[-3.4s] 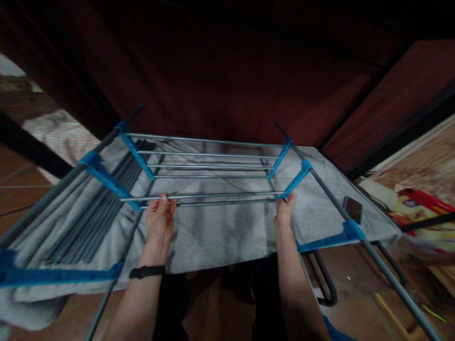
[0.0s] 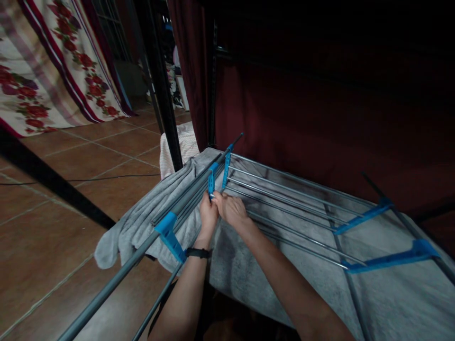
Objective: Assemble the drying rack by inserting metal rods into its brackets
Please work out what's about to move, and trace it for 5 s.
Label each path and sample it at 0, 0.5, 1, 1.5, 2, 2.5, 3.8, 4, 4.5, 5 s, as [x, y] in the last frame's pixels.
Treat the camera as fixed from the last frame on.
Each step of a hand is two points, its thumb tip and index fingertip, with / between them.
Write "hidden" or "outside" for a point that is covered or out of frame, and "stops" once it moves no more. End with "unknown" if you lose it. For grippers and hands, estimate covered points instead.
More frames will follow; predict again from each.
right hand: [213, 200]/[215, 198] [213, 199]/[215, 198] [215, 198]/[216, 197] [216, 198]/[216, 195] [216, 202]/[213, 199] [217, 204]/[214, 203] [265, 224]/[266, 219] [266, 224]/[266, 222] [268, 225]/[266, 219] [375, 277]/[390, 279]

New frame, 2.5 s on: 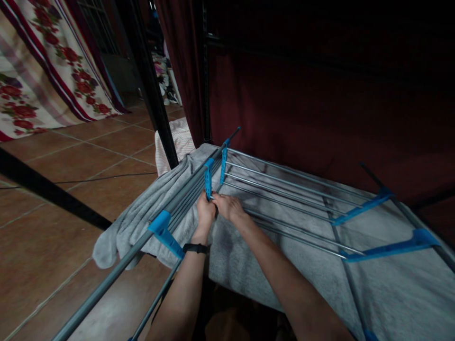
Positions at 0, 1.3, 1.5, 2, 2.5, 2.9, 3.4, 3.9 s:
right hand: [214, 201]/[212, 200] [263, 219]/[264, 214] [264, 219]/[265, 217] [266, 220]/[264, 214] [373, 267]/[387, 268] [372, 246]/[376, 245] [369, 235]/[371, 239] [364, 248]/[378, 246]

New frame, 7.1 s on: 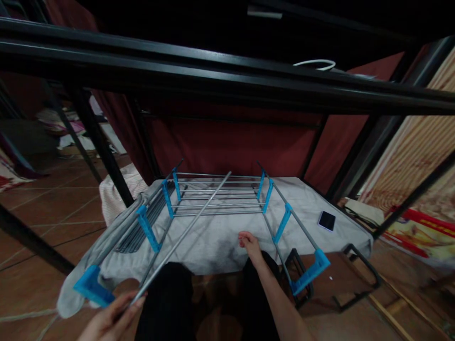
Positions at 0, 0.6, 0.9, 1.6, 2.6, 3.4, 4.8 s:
gray metal rod: hidden [214, 242] [221, 226] [223, 222] [216, 220] stops
right hand: [240, 235]/[240, 236] [249, 222]/[247, 222] [251, 215]/[252, 216] [250, 217]/[251, 217] [250, 216]/[251, 216] [258, 215]/[259, 216] [248, 218]/[251, 216]

